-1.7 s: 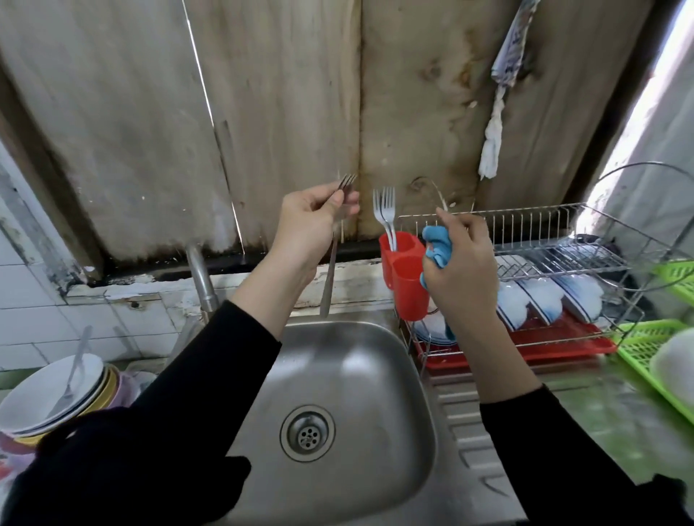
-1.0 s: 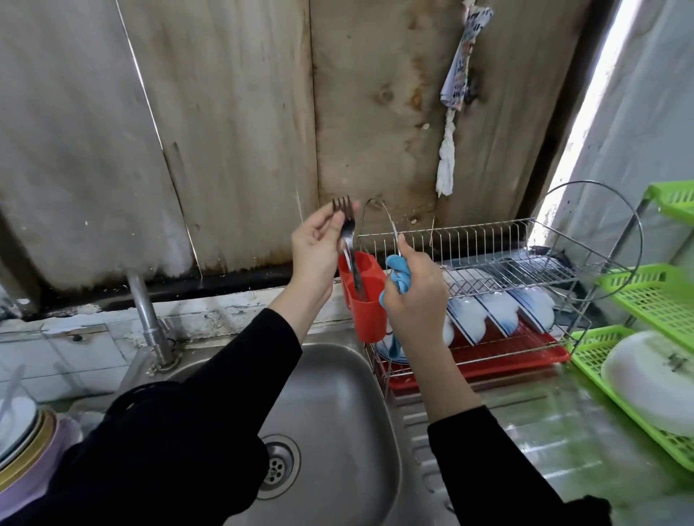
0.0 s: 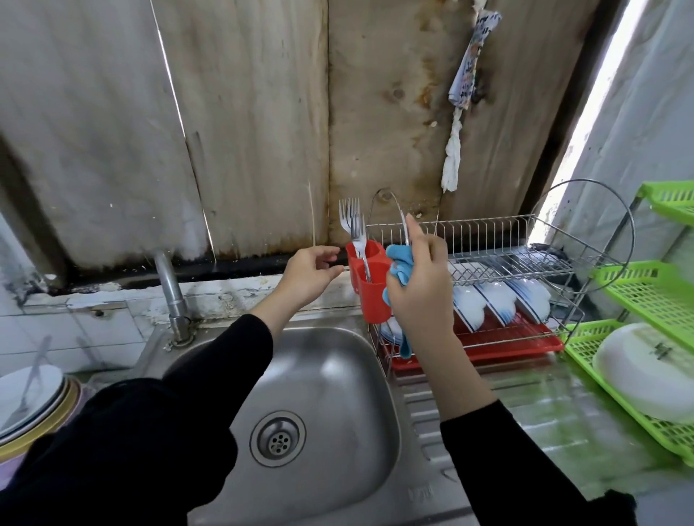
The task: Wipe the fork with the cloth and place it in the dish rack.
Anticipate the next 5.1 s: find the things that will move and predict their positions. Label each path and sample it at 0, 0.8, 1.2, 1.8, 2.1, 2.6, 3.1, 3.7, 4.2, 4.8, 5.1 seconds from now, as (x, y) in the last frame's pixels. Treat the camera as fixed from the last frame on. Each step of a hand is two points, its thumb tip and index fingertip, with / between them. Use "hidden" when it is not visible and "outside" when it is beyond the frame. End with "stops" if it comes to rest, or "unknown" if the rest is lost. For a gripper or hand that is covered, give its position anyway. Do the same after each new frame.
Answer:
metal fork with patterned handle: (30, 382) (30, 382) (30, 382) (35, 379) (40, 377) (75, 359) (165, 352) (205, 325) (204, 333) (178, 320) (205, 334)
blue cloth: (399, 269) (146, 385) (55, 407) (64, 391) (75, 381) (145, 411) (222, 401) (238, 391) (252, 400) (279, 413) (275, 363)
left hand: (342, 266)/(336, 248) (81, 411)/(92, 380) outside (8, 411)/(27, 406) (25, 397)/(22, 392) (73, 392)/(67, 386) (166, 387)/(167, 381) (202, 369)/(209, 345) (208, 339)/(207, 340) (179, 320)/(178, 311) (200, 339)/(200, 327)
right hand: (394, 268)/(411, 217) (144, 392)/(130, 357) (50, 419)/(41, 383) (58, 399)/(56, 369) (72, 388)/(64, 357) (137, 393)/(143, 374) (223, 355)/(227, 345) (227, 381)/(203, 363) (235, 395)/(225, 359) (248, 403)/(252, 370) (257, 331)/(271, 321)

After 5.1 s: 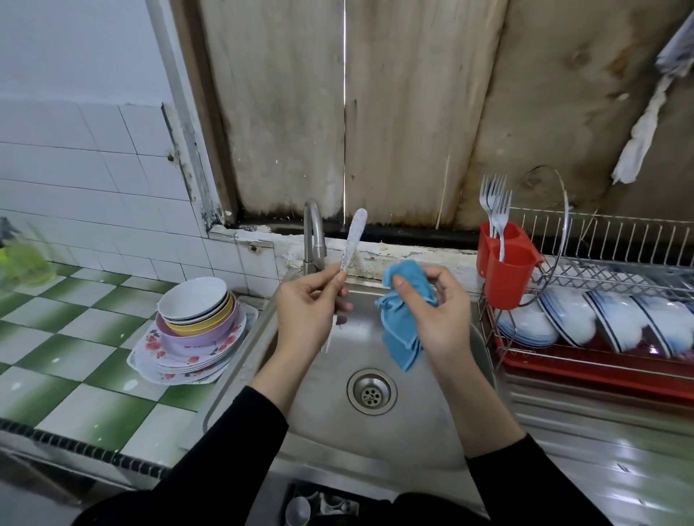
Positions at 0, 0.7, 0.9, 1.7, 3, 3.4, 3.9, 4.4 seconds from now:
metal fork with patterned handle: (343, 274) (368, 297) (366, 298) (363, 296) (358, 281) (347, 286) (339, 269) (332, 287)
blue cloth: (403, 311) (374, 336) (392, 306) (371, 323) (398, 297) (347, 318) (328, 325) (361, 305)
left hand: (341, 276)/(342, 267) (350, 321)/(363, 295) (341, 321)/(360, 302) (350, 324)/(339, 260) (329, 308)/(328, 292) (312, 291)/(331, 289) (295, 281)/(315, 282) (292, 297)/(314, 293)
right hand: (393, 279)/(406, 273) (358, 297)/(383, 286) (377, 268)/(403, 260) (368, 280)/(392, 270) (401, 243)/(392, 250) (331, 277)/(361, 235) (321, 274)/(329, 233) (360, 251)/(396, 210)

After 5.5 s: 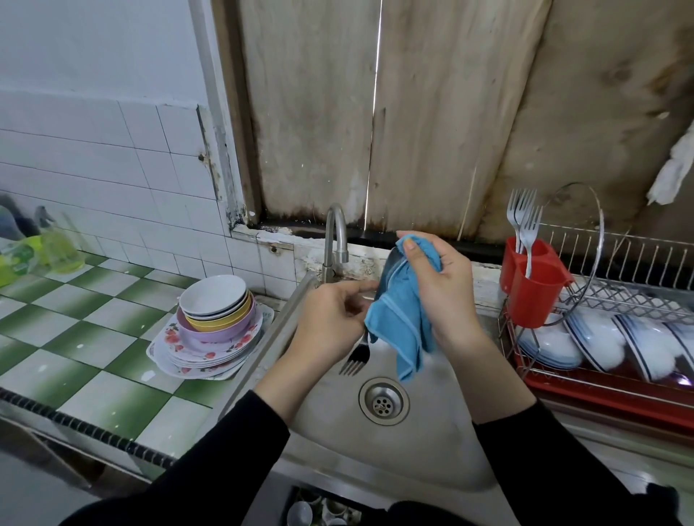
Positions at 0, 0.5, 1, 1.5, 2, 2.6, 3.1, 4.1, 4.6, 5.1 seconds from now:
metal fork with patterned handle: (374, 309) (366, 278) (357, 275) (373, 277) (338, 280) (371, 293) (381, 291) (479, 238) (519, 243) (509, 239)
blue cloth: (402, 307) (385, 326) (375, 341) (388, 344) (379, 349) (400, 297) (402, 277) (571, 273) (574, 281) (569, 279)
left hand: (374, 307)/(379, 281) (369, 283)/(358, 260) (354, 268)/(337, 244) (376, 286)/(357, 252) (339, 278)/(352, 267) (368, 301)/(384, 288) (367, 305)/(379, 283) (490, 241)/(499, 234) (518, 258)/(524, 261) (514, 267)/(530, 266)
right hand: (406, 241)/(395, 238) (381, 317)/(386, 266) (369, 324)/(378, 298) (384, 327)/(385, 303) (394, 371)/(361, 310) (399, 298)/(403, 246) (412, 274)/(403, 224) (576, 275)/(583, 229) (573, 289)/(580, 238) (562, 291)/(570, 243)

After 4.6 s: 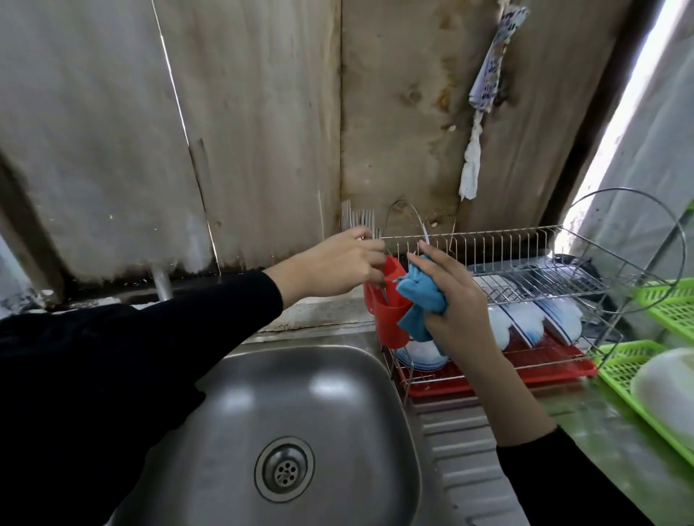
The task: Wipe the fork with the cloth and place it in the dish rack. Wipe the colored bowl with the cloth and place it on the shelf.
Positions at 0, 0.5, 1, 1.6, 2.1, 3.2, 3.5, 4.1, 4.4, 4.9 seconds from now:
blue cloth: (420, 297) (416, 296) (414, 296) (401, 326) (270, 424) (45, 453) (40, 444) (36, 437) (36, 432) (42, 420)
left hand: (371, 283)/(376, 286) (371, 290)/(384, 286) (360, 295)/(387, 300) (305, 344)/(330, 325) (143, 458)/(172, 426) outside/(17, 414) outside/(16, 419) outside outside outside
right hand: (421, 304)/(414, 256) (414, 308)/(408, 262) (409, 308)/(407, 262) (395, 333)/(398, 292) (274, 432)/(256, 385) (63, 458)/(32, 414) (49, 443)/(32, 405) (49, 430)/(29, 392) (47, 426)/(27, 388) (47, 383)/(62, 377)

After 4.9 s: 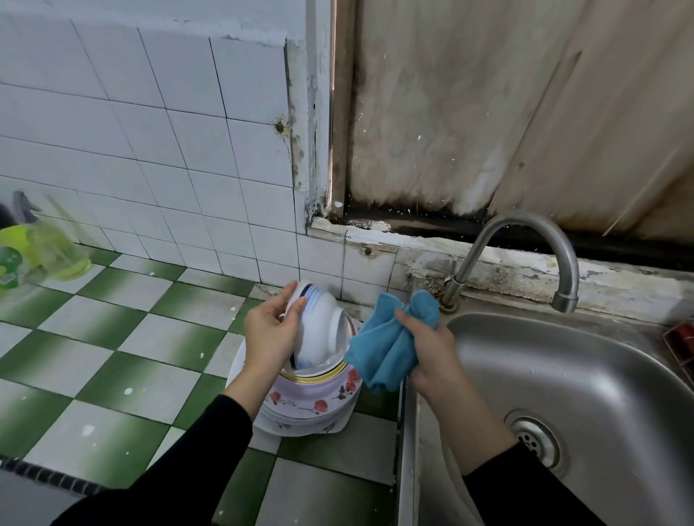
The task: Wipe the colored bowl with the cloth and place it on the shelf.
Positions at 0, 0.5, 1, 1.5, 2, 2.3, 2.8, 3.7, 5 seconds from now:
blue cloth: (390, 339) (326, 326) (366, 325) (408, 400) (500, 439) (542, 361) (474, 349) (505, 359) (354, 413)
white bowl with blue stripes: (314, 325) (325, 339) (340, 348) (378, 385) (403, 338) (421, 339) (422, 391) (391, 391) (377, 404)
left hand: (299, 298)/(292, 280) (303, 295)/(313, 288) (300, 297)/(300, 279) (345, 328)/(350, 314) (357, 303)/(356, 289) (360, 300)/(363, 287) (376, 345)/(388, 330) (320, 327)/(342, 324) (318, 392)/(342, 314)
right hand: (397, 307)/(401, 304) (302, 296)/(301, 272) (349, 268)/(324, 263) (392, 320)/(369, 322) (509, 384)/(484, 356) (557, 325)/(540, 300) (456, 292)/(432, 273) (514, 322)/(483, 277) (325, 427)/(319, 365)

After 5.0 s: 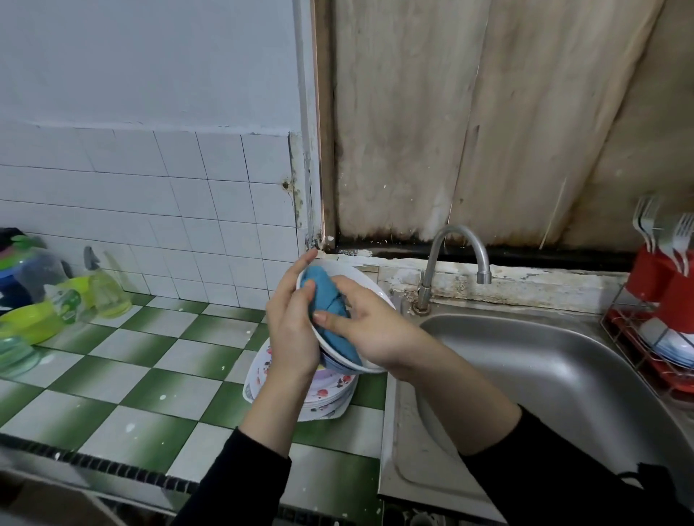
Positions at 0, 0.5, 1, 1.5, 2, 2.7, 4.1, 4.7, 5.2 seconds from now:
blue cloth: (331, 312) (327, 358) (328, 360) (338, 336) (346, 342) (327, 353) (315, 304) (288, 338) (300, 367)
white bowl with blue stripes: (346, 316) (324, 328) (321, 337) (325, 334) (343, 348) (341, 340) (329, 342) (318, 353) (316, 344)
left hand: (309, 286)/(320, 252) (280, 296)/(295, 266) (282, 305)/(302, 276) (285, 303)/(307, 275) (313, 318)/(328, 286) (306, 308)/(325, 274) (289, 308)/(306, 278) (275, 304)/(307, 278) (268, 311)/(286, 280)
right hand: (314, 315)/(311, 290) (336, 364)/(303, 367) (331, 346)/(300, 332) (370, 326)/(329, 352) (354, 338)/(321, 334) (314, 358)/(297, 335) (312, 291)/(320, 274) (293, 333)/(280, 340) (292, 350)/(264, 328)

